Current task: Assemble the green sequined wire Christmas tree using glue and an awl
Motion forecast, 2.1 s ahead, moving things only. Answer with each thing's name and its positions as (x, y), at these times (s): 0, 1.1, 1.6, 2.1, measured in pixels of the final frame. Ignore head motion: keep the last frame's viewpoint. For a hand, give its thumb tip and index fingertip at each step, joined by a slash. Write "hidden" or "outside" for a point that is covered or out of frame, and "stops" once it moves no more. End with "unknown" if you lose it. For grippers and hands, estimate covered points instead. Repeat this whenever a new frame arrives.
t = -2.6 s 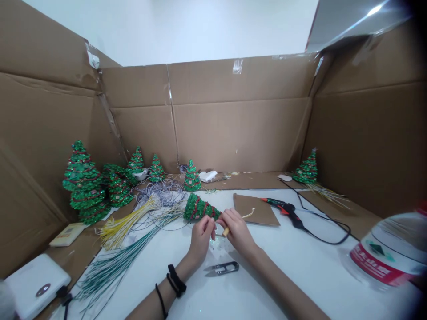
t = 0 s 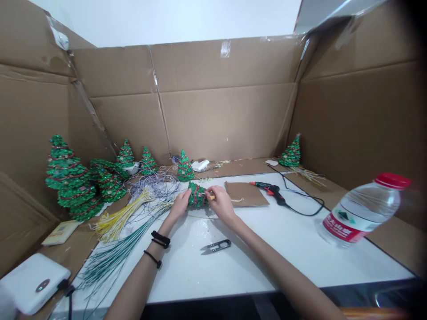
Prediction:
awl with yellowish handle: (212, 197) (212, 204) (215, 201) (209, 206)
left hand: (192, 189)/(192, 197) (179, 188)/(181, 193) (199, 196)/(202, 193) (201, 199)/(202, 195)

